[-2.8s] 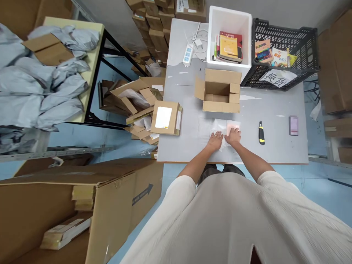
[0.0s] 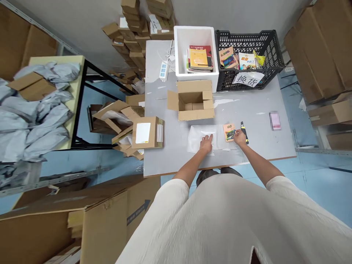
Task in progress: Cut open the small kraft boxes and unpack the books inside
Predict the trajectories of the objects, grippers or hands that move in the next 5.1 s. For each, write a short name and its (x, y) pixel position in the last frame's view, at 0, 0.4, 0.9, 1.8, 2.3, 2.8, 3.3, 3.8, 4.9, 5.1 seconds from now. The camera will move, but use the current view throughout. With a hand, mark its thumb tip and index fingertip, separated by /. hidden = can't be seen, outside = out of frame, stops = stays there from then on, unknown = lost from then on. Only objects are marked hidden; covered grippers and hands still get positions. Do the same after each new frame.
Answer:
white wrapping sheet: (201, 137) (210, 135) (202, 133) (205, 130) (191, 105) (189, 93) (193, 97) stops
small pink book: (229, 131) (226, 134) (227, 129) (225, 132) (225, 132) (225, 132) (225, 132) (225, 132) (224, 132) (222, 135)
left hand: (210, 145)/(212, 135) (218, 143)/(221, 136) (207, 138)/(211, 138) (200, 124)/(203, 117) (183, 92)/(186, 87) (188, 106)/(192, 103) (185, 110)/(189, 104) (214, 123)/(220, 121) unknown
right hand: (235, 134)/(234, 132) (230, 138)/(228, 136) (233, 132)/(232, 130) (206, 123)/(207, 124) (186, 92)/(189, 89) (197, 106)/(194, 104) (203, 107)/(198, 104) (224, 116)/(219, 113) (229, 139)/(226, 136) (228, 141)/(226, 137)

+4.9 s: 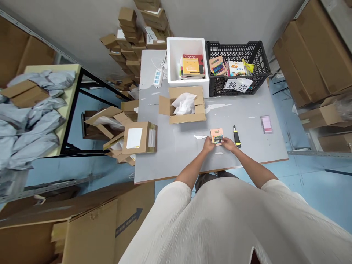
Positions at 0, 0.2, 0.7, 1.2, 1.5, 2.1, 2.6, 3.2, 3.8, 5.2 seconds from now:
small pink book: (217, 136) (215, 139) (216, 134) (211, 128) (211, 132) (211, 130) (210, 132) (224, 109) (222, 73) (218, 65)
right hand: (222, 143)/(220, 140) (221, 145)/(219, 141) (219, 137)/(221, 136) (212, 139)/(210, 135) (218, 136)/(217, 132) (214, 138)/(214, 136) (217, 138)/(219, 134) (229, 115)/(231, 117) (225, 79)/(227, 80) (225, 91)/(224, 88)

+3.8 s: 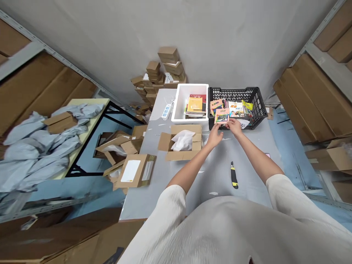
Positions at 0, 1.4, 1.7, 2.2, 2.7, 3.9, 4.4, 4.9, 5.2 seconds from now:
open kraft box: (183, 143) (183, 143) (183, 143) (187, 143) (191, 143) (174, 144) (133, 142) (117, 155) (117, 155)
white wrapping sheet: (183, 140) (183, 140) (183, 140) (185, 140) (191, 140) (173, 138) (133, 138) (117, 155) (117, 155)
small pink book: (222, 116) (217, 109) stops
left hand: (222, 133)/(223, 124) (216, 134)/(218, 123) (201, 147)/(203, 136) (171, 152)/(160, 142) (175, 155)/(178, 147) (145, 171)/(143, 163) (84, 182)/(84, 172) (87, 174)/(81, 164) (100, 173)/(101, 163)
right hand: (225, 120)/(226, 120) (224, 130)/(223, 126) (217, 140)/(216, 138) (207, 148)/(207, 143) (202, 148)/(202, 148) (185, 156)/(188, 149) (136, 161)/(144, 150) (111, 162)/(120, 150) (129, 162)/(131, 156)

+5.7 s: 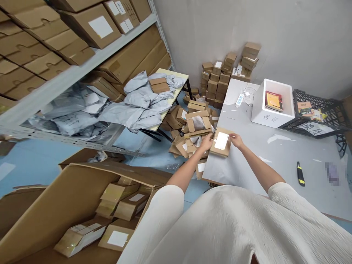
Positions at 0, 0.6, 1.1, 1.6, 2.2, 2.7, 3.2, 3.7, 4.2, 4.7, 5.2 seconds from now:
taped kraft box with white labels: (222, 142) (231, 143) (261, 150) (270, 152) (271, 152) (268, 151) (269, 152) (271, 152) (270, 154) (271, 155) (271, 151)
left hand: (212, 140)/(213, 134) (224, 148)/(225, 140) (254, 155)/(255, 148) (266, 159)/(266, 152) (265, 148)/(265, 142) (256, 150)/(252, 142) (263, 145)/(258, 135) (260, 146)/(256, 141) (260, 151)/(257, 147) (261, 152)/(260, 143) (260, 154)/(259, 150)
right hand: (229, 138)/(228, 136) (237, 147)/(235, 144) (267, 155)/(265, 151) (276, 156)/(273, 151) (280, 162)/(279, 160) (277, 157)/(278, 151) (280, 151)/(282, 145) (284, 151)/(284, 151) (280, 155)/(280, 150) (281, 157)/(281, 149) (282, 158)/(282, 155)

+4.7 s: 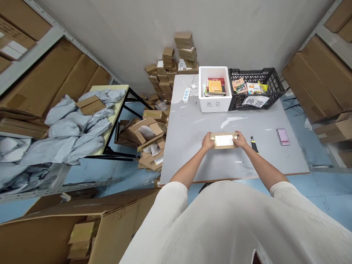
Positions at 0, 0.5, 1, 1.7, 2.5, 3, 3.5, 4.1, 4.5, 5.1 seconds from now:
taped kraft box with white labels: (224, 141) (222, 137) (222, 141) (226, 130) (220, 132) (209, 133) (222, 134) (214, 134) (207, 136) (222, 140)
left hand: (213, 141)/(212, 132) (212, 144)/(211, 140) (213, 139)/(209, 130) (216, 135)/(215, 127) (222, 137)/(223, 133) (201, 134)/(202, 130) (214, 135)/(216, 132) (215, 134)/(213, 130) (196, 139)/(195, 134) (211, 144)/(210, 136)
right hand: (233, 139)/(234, 131) (234, 140)/(236, 136) (231, 138)/(232, 131) (237, 132)/(240, 127) (235, 133)/(232, 129) (218, 136)/(218, 129) (230, 136)/(231, 128) (224, 136)/(223, 132) (218, 140)/(218, 137) (233, 143)/(233, 139)

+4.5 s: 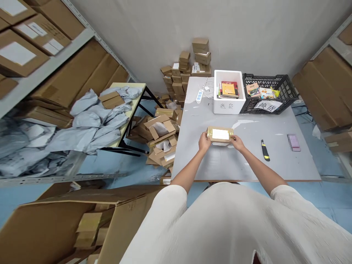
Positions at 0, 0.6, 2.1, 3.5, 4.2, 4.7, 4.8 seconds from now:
taped kraft box with white labels: (220, 136) (234, 141) (238, 142) stops
black and yellow utility knife: (265, 150) (265, 150) (265, 136) (236, 137) (236, 136) (243, 138) (245, 138)
left hand: (209, 137)/(209, 133) (223, 143)/(222, 136) (227, 144)/(225, 138) (229, 143)/(229, 136) (228, 144)/(233, 134) stops
right hand: (230, 140)/(230, 137) (244, 144)/(245, 141) (263, 140)/(263, 137) (242, 140)/(240, 139) (242, 139)/(240, 138) (248, 140)/(245, 139) (251, 140)/(247, 140)

